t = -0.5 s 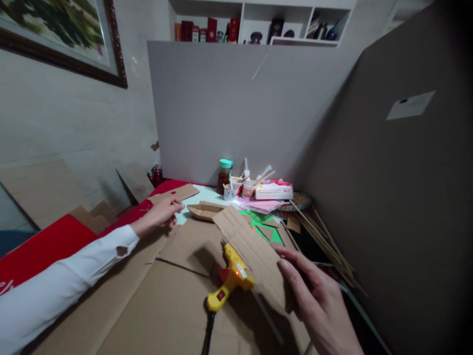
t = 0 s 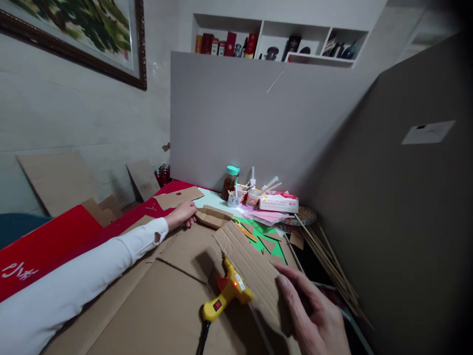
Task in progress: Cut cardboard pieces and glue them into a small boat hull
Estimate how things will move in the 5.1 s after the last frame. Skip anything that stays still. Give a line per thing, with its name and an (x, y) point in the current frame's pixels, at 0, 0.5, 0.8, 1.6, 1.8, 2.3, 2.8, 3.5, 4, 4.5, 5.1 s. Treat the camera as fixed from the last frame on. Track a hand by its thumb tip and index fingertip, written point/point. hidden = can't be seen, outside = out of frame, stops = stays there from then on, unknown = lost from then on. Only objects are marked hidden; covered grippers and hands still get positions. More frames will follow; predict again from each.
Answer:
corrugated cardboard strip: (253, 272) (254, 262) (231, 276) (221, 291) (219, 293) (214, 293) (211, 296) (245, 278) (238, 273) (207, 303) (190, 335)
cardboard boat hull: (212, 217) (199, 237) (204, 292) (203, 307) (202, 310) (199, 307) (190, 289) (195, 274) (193, 267) stops
left hand: (203, 209)/(201, 208) (184, 224)/(186, 225) (190, 247)/(189, 251) (191, 252)/(189, 263) (193, 256)/(188, 271) (195, 257)/(190, 267) (194, 256)/(201, 240) (190, 243)/(192, 232) (185, 234)/(186, 235) (191, 265)/(208, 252) (177, 339)/(190, 325)
right hand: (280, 278)/(272, 269) (286, 276)/(283, 264) (261, 280)/(259, 273) (248, 284)/(247, 281) (244, 287)/(242, 283) (242, 291)/(240, 284) (226, 305)/(227, 294) (264, 276)/(270, 270) (265, 300)/(268, 287) outside (246, 298)/(249, 330)

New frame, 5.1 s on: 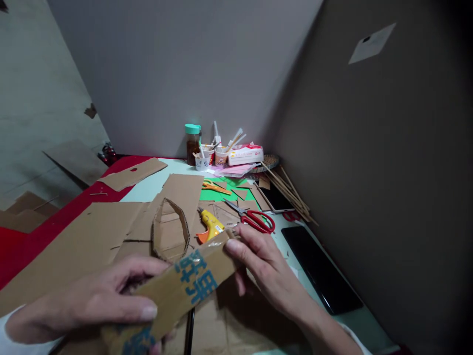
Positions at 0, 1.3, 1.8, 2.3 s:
corrugated cardboard strip: (176, 291) (128, 286) (129, 288) (155, 295)
red-handled scissors: (252, 217) (256, 214) (237, 273) (235, 280)
left hand: (162, 301)/(177, 282) (154, 233)/(169, 266) (167, 242)/(169, 249) (191, 260)/(199, 261)
right hand: (225, 241)/(233, 263) (269, 222)/(266, 215) (223, 298)/(224, 253) (218, 291)/(219, 283)

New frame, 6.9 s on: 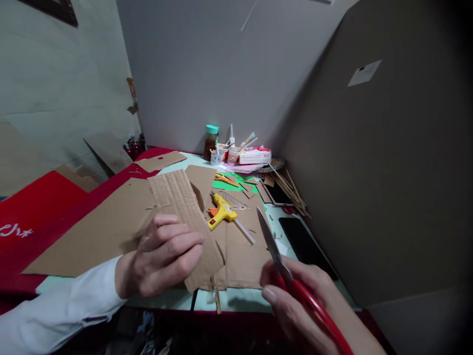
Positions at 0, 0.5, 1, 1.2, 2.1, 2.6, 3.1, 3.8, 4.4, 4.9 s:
corrugated cardboard strip: (186, 219) (213, 183) (171, 172) (170, 172) (172, 180) (173, 183) (174, 183) (171, 181) (173, 191) (176, 197)
red-handled scissors: (297, 286) (254, 221) (233, 209) (229, 213) (221, 227) stops
left hand: (192, 255)/(205, 261) (186, 179)/(188, 177) (190, 181)/(184, 186) (190, 183)/(184, 188) (195, 187)/(191, 196) (195, 189)/(193, 193) (196, 189)/(194, 193) (196, 191)/(189, 203) (201, 203)/(189, 229) (200, 208)/(195, 233)
right hand: (257, 280)/(267, 300) (231, 208)/(242, 225) (212, 204)/(219, 206) (205, 214)/(214, 214) (196, 231)/(203, 224) (198, 231)/(206, 228) (198, 231)/(205, 230) (201, 223)/(216, 237) (199, 227)/(217, 239) (203, 225)/(221, 238)

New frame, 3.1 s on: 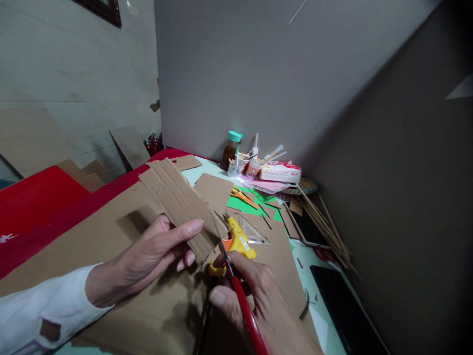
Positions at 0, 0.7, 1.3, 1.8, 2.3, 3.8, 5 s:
corrugated cardboard strip: (181, 209) (177, 207) (179, 220) (181, 229) (182, 238) (190, 265) (192, 258)
red-handled scissors: (237, 287) (236, 288) (236, 292) (239, 296) (237, 297) hidden (238, 310)
left hand: (210, 224)/(206, 226) (210, 228)/(198, 242) (214, 246)/(191, 285) (211, 254)/(199, 291) (210, 247)/(209, 266) (214, 269)/(219, 256) (210, 255)/(223, 234)
right hand: (203, 292)/(213, 279) (210, 277)/(229, 301) (206, 283)/(229, 303) (212, 282)/(237, 310) (196, 299)/(214, 267) unknown

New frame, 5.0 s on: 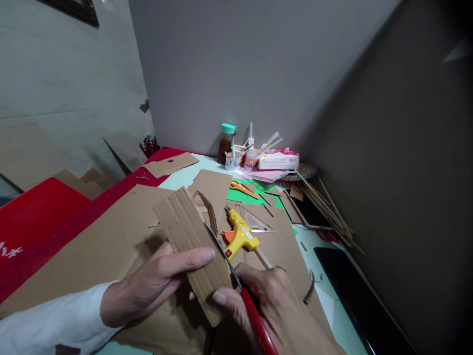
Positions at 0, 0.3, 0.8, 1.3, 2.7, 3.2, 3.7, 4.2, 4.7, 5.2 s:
corrugated cardboard strip: (196, 252) (201, 262) (199, 266) (202, 282) (211, 311) (208, 313) (209, 325) outside outside outside
red-handled scissors: (245, 296) (241, 293) (240, 294) (244, 299) (252, 317) (249, 312) (246, 316) (252, 343) outside outside
left hand: (212, 247)/(224, 226) (221, 264)/(232, 254) (207, 237)/(216, 212) (213, 247)/(223, 219) (218, 268)/(226, 271) (222, 275)/(231, 276) (225, 287)/(212, 308) (232, 325)/(209, 341) outside outside
right hand: (216, 292)/(239, 313) (204, 296)/(225, 304) (207, 283)/(233, 308) (209, 290)/(232, 308) (208, 319)/(240, 318) (202, 317)/(235, 305) (199, 314)/(237, 315) (202, 332)/(243, 347) outside (265, 339)/(277, 348)

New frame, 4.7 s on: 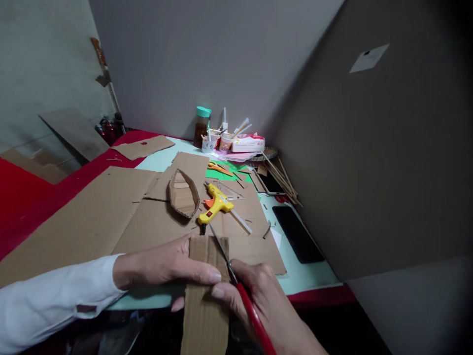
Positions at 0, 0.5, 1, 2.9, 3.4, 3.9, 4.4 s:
corrugated cardboard strip: (205, 298) (206, 313) (136, 243) (155, 269) (191, 174) (185, 171) (173, 166)
red-handled scissors: (242, 291) (262, 266) (254, 214) (272, 221) (272, 221) (272, 221) (254, 215)
left hand: (225, 281)/(220, 291) (228, 269)/(234, 269) (173, 203)/(169, 214) (202, 233)/(200, 222) (169, 152)/(169, 156) (204, 183)/(194, 196) (190, 177)/(172, 185)
right hand: (208, 288)/(224, 297) (237, 252)/(245, 259) (261, 222)/(253, 220) (251, 249)/(234, 252) (233, 174)/(235, 189) (225, 198)/(223, 210) (262, 225)/(258, 219)

